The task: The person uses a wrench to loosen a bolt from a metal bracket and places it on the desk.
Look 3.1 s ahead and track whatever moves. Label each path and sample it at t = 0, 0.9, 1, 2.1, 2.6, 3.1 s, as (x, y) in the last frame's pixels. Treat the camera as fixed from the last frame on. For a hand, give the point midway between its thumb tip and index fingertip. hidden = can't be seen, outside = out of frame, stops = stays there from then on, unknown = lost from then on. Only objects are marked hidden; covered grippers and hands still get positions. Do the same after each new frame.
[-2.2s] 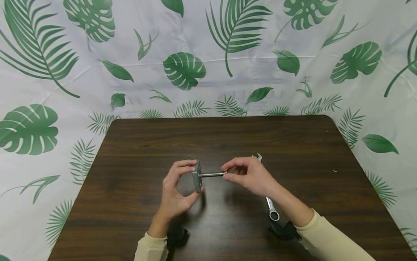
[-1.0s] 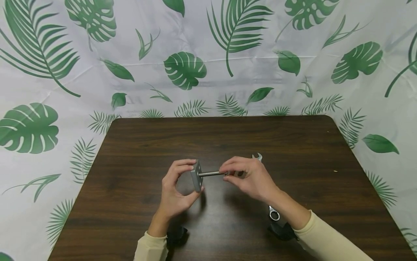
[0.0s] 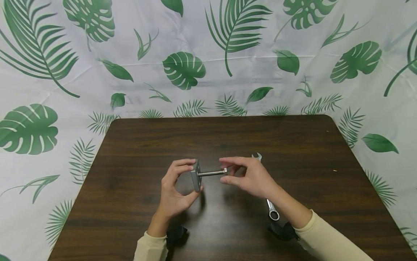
long silver bolt: (213, 173) (213, 173) (213, 173) (234, 172) (233, 174) hidden
right hand: (222, 171) (225, 175) (225, 175) (238, 176) (238, 182) unknown

